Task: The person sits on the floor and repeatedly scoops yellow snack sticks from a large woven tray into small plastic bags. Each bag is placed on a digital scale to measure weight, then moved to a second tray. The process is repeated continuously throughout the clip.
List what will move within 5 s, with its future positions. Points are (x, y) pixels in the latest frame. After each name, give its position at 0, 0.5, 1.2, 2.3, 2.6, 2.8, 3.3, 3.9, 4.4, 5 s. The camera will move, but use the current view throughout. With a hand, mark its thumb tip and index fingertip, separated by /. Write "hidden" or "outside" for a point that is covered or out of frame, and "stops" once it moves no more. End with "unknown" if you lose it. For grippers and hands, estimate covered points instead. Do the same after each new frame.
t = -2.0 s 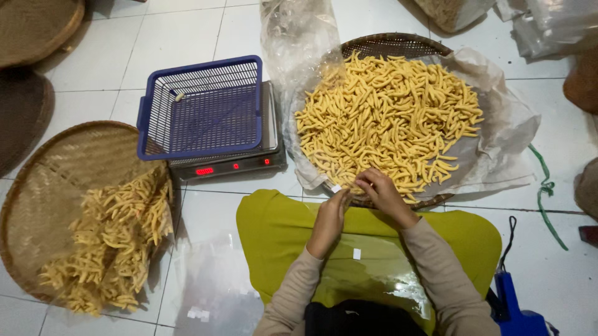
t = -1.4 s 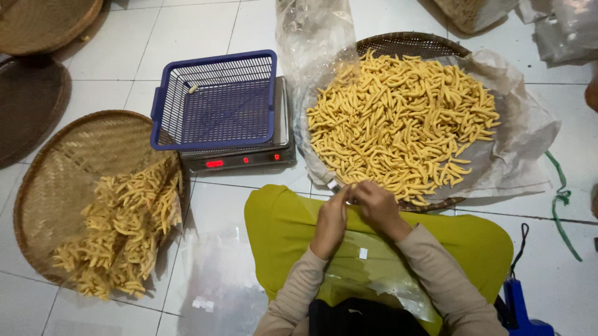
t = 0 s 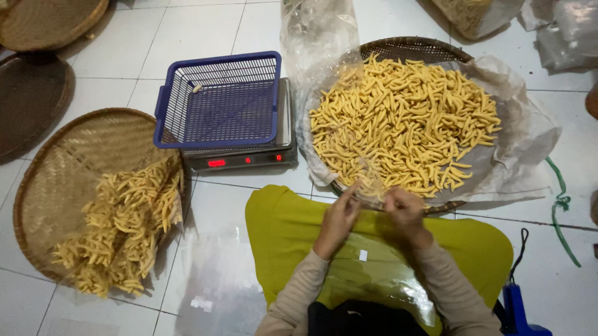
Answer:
clear plastic snack bag: (367, 183) (355, 170) (356, 141) (399, 153) (418, 161) (438, 162) (432, 160) (406, 143) (409, 150) (414, 164)
left hand: (359, 206)/(358, 182) (356, 199)/(368, 180) (354, 158)/(362, 139) (384, 147)/(392, 143) (416, 146)/(420, 143) (433, 147)/(435, 144) (427, 139)/(429, 137) (399, 127)/(404, 113) (397, 142)/(399, 136) (408, 161)/(408, 148)
right hand: (386, 194)/(387, 201) (359, 204)/(358, 187) (381, 188)/(381, 177) (406, 174)/(414, 145) (445, 148)/(458, 130) (479, 143)/(489, 128) (441, 149)/(452, 121) (393, 175)/(404, 160) (427, 153)/(442, 133) (414, 151)/(427, 127)

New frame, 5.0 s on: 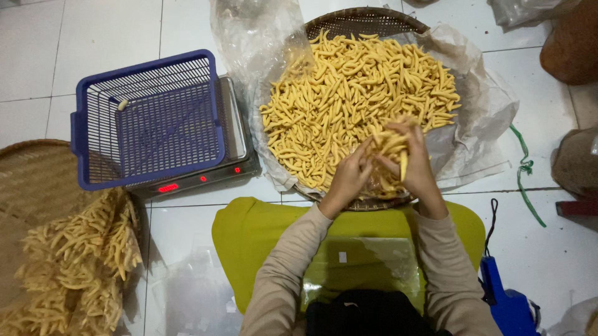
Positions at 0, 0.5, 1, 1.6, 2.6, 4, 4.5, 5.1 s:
clear plastic snack bag: (379, 163) (364, 155) (350, 162) (373, 160) (372, 167) (372, 163) (330, 146) (339, 146)
left hand: (373, 162)/(370, 147) (351, 149)/(353, 133) (333, 151)/(342, 150) (371, 172)/(353, 132) (369, 182)/(356, 169) (364, 179)/(365, 168) (316, 160)/(315, 153) (325, 158)/(324, 153)
right hand: (376, 155)/(386, 128) (392, 151)/(405, 135) (376, 170)/(370, 146) (387, 145)/(405, 117) (375, 150)/(395, 124) (381, 175)/(375, 141) (336, 166)/(348, 143) (347, 171)/(351, 153)

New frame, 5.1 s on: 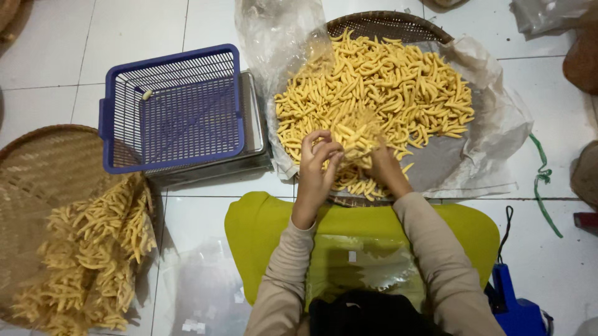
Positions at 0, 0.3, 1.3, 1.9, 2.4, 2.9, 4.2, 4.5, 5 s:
clear plastic snack bag: (355, 142) (366, 147) (371, 144) (379, 150) (392, 163) (393, 167) (388, 184) (394, 180) (371, 162)
left hand: (341, 153)/(340, 148) (356, 161)/(354, 152) (356, 159)/(358, 150) (368, 160)/(367, 154) (390, 176)/(390, 165) (390, 179)/(388, 171) (391, 201)/(393, 193) (390, 197)/(392, 190) (359, 182)/(361, 174)
right hand: (359, 169)/(364, 152) (388, 144)/(397, 120) (367, 174)/(370, 151) (401, 146)/(405, 135) (403, 154)/(404, 136) (405, 169)/(402, 157) (390, 201)/(378, 169) (405, 191)/(402, 175) (422, 162)/(431, 145)

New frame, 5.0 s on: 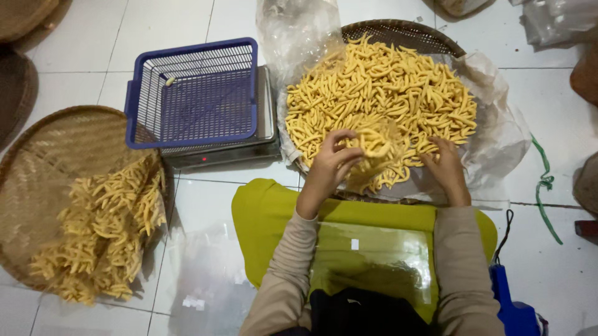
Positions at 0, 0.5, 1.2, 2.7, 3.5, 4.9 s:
clear plastic snack bag: (374, 149) (372, 162) (216, 102) (209, 124) stops
left hand: (362, 162)/(364, 154) (356, 163)/(354, 154) (207, 115)/(206, 108) (310, 150)/(301, 139) (241, 145)/(226, 134) (198, 162)/(193, 163)
right hand: (424, 156)/(433, 140) (398, 169)/(400, 159) (366, 191)/(367, 184) (391, 182)/(393, 176) (361, 177)/(359, 169) (258, 127)/(255, 117)

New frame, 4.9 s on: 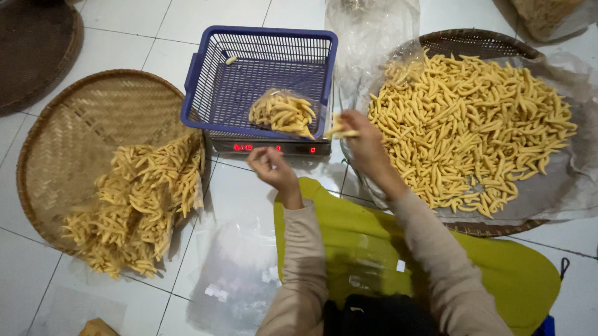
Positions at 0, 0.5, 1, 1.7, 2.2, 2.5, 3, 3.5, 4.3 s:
clear plastic snack bag: (283, 112) (283, 112) (283, 112) (283, 112) (283, 112) (270, 93) (145, 88) (163, 129) (164, 143)
left hand: (268, 150)/(263, 149) (248, 158)/(246, 150) (327, 159)/(322, 162) (309, 154)/(305, 153) (307, 143)/(308, 122) (257, 109)/(259, 107) (34, 28)/(43, 55) (131, 115)/(131, 124) (134, 140)/(110, 141)
right hand: (342, 126)/(340, 114) (491, 193)/(512, 178) (339, 199)/(330, 192) (333, 204)/(332, 198) (438, 170)/(445, 164) (495, 189)/(500, 184) (479, 186)/(485, 182) (471, 193)/(476, 188) (457, 203)/(457, 197)

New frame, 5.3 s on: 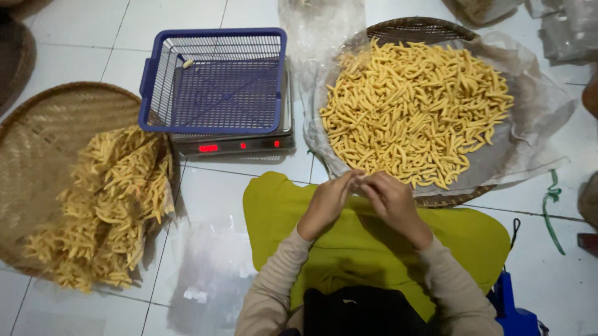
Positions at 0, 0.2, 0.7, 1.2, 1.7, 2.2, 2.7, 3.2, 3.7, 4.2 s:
clear plastic bag with white label: (359, 181) (379, 168) (402, 168) (402, 160) (427, 170) (425, 176) (423, 176) (426, 177) (425, 177) (452, 186)
left hand: (352, 182)/(360, 174) (349, 147)/(357, 143) (404, 212)/(412, 191) (368, 181)/(378, 168) (409, 207)/(419, 193) (412, 213)/(408, 207) (409, 216)/(407, 209) (410, 226)/(409, 214) (412, 224)/(413, 213) (412, 215)/(434, 197)
right hand: (367, 184)/(367, 180) (394, 160)/(397, 151) (401, 164)/(395, 154) (381, 184)/(382, 178) (447, 174)/(443, 170) (441, 188)/(436, 168) (441, 190)/(434, 169) (443, 196)/(435, 173) (445, 193)/(439, 172) (407, 235)/(418, 231)

